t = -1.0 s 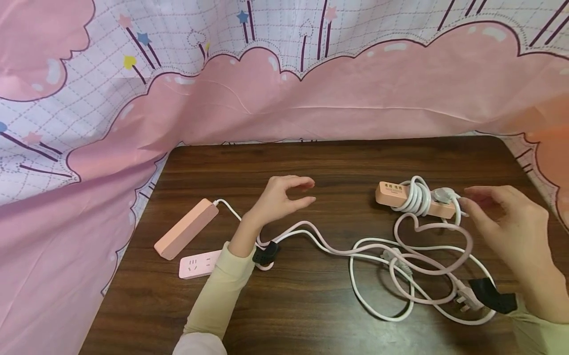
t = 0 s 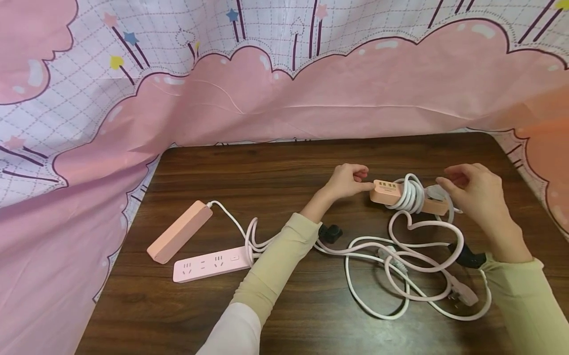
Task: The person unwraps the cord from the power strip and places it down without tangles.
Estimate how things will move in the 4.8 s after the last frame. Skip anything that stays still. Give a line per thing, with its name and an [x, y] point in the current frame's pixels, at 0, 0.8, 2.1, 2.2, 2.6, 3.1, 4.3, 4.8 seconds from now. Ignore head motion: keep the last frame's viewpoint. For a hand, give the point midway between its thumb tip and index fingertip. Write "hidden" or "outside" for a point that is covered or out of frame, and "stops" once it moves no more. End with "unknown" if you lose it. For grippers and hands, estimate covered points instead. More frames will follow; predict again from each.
peach USB power strip with white cord: [409, 196] [409, 195] [391, 188] [386, 187] [369, 178] [344, 173] [318, 158] [319, 161]
left hand: [373, 178] [387, 191] [373, 186] [369, 185] [351, 179] [325, 175] [298, 160] [299, 164]
right hand: [444, 177] [439, 179] [433, 167] [429, 165] [406, 162] [382, 156] [346, 137] [347, 149]

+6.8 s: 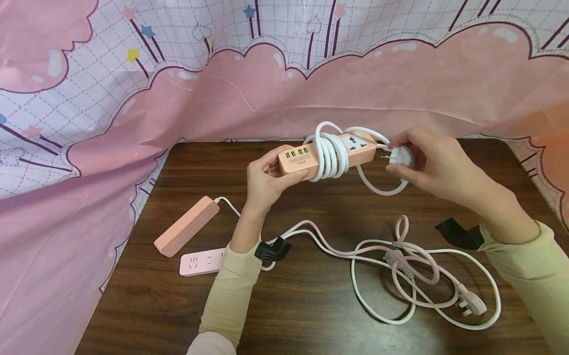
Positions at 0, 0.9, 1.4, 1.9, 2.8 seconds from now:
peach USB power strip with white cord: [328, 156] [329, 162] [317, 151] [314, 146] [322, 158]
left hand: [305, 161] [304, 165] [294, 158] [290, 155] [297, 162]
right hand: [392, 159] [466, 94] [472, 151] [420, 171] unknown

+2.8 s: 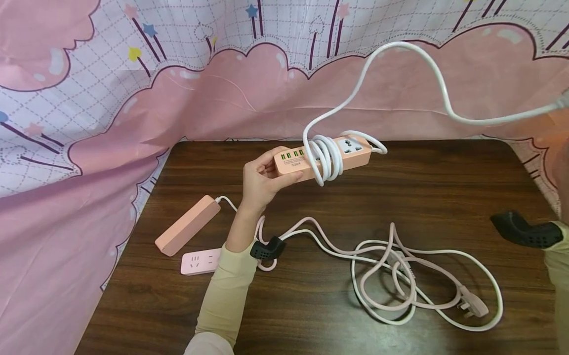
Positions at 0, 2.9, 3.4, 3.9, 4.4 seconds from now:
peach USB power strip with white cord: [324, 159] [304, 146] [306, 147] [308, 149] [309, 150]
left hand: [299, 163] [278, 154] [280, 154] [281, 156] [284, 156]

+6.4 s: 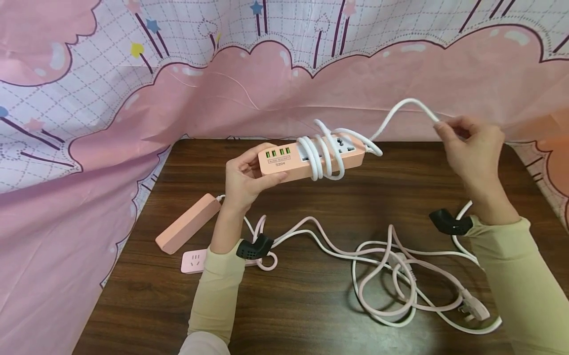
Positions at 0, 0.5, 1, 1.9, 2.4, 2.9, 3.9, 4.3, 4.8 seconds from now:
peach USB power strip with white cord: [313, 158] [297, 148] [288, 141] [294, 143] [296, 142] [300, 144] [312, 149] [316, 152] [315, 158]
left hand: [283, 162] [271, 155] [263, 149] [268, 149] [269, 149] [273, 151] [282, 155] [284, 157] [284, 159]
right hand: [436, 129] [514, 133] unknown

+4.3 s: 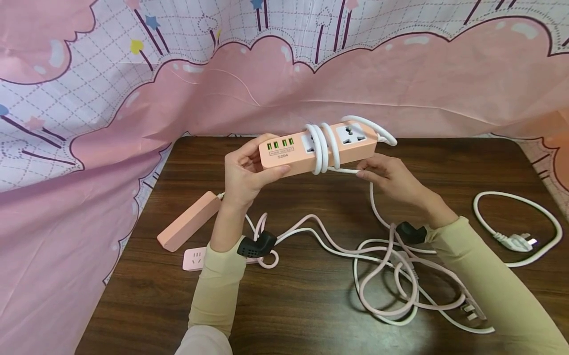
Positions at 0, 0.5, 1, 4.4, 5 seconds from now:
peach USB power strip with white cord: [318, 149] [317, 154] [305, 143] [276, 139] [282, 140]
left hand: [286, 154] [286, 156] [277, 150] [247, 148] [254, 148]
right hand: [361, 173] [416, 143] [400, 183] [526, 226] [475, 250]

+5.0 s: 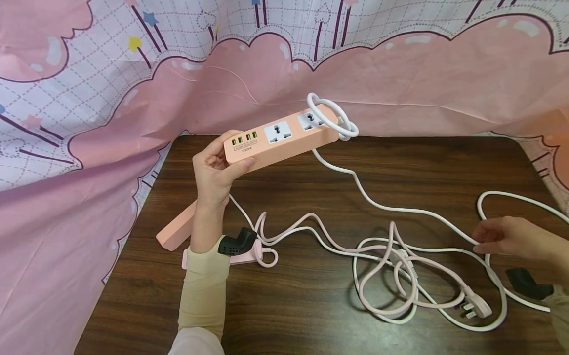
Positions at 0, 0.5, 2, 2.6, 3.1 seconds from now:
peach USB power strip with white cord: [283, 137] [291, 141] [290, 153] [262, 132] [242, 136]
left hand: [254, 146] [260, 150] [261, 158] [236, 145] [217, 147]
right hand: [471, 244] [389, 192] [395, 125] [407, 178] [471, 149]

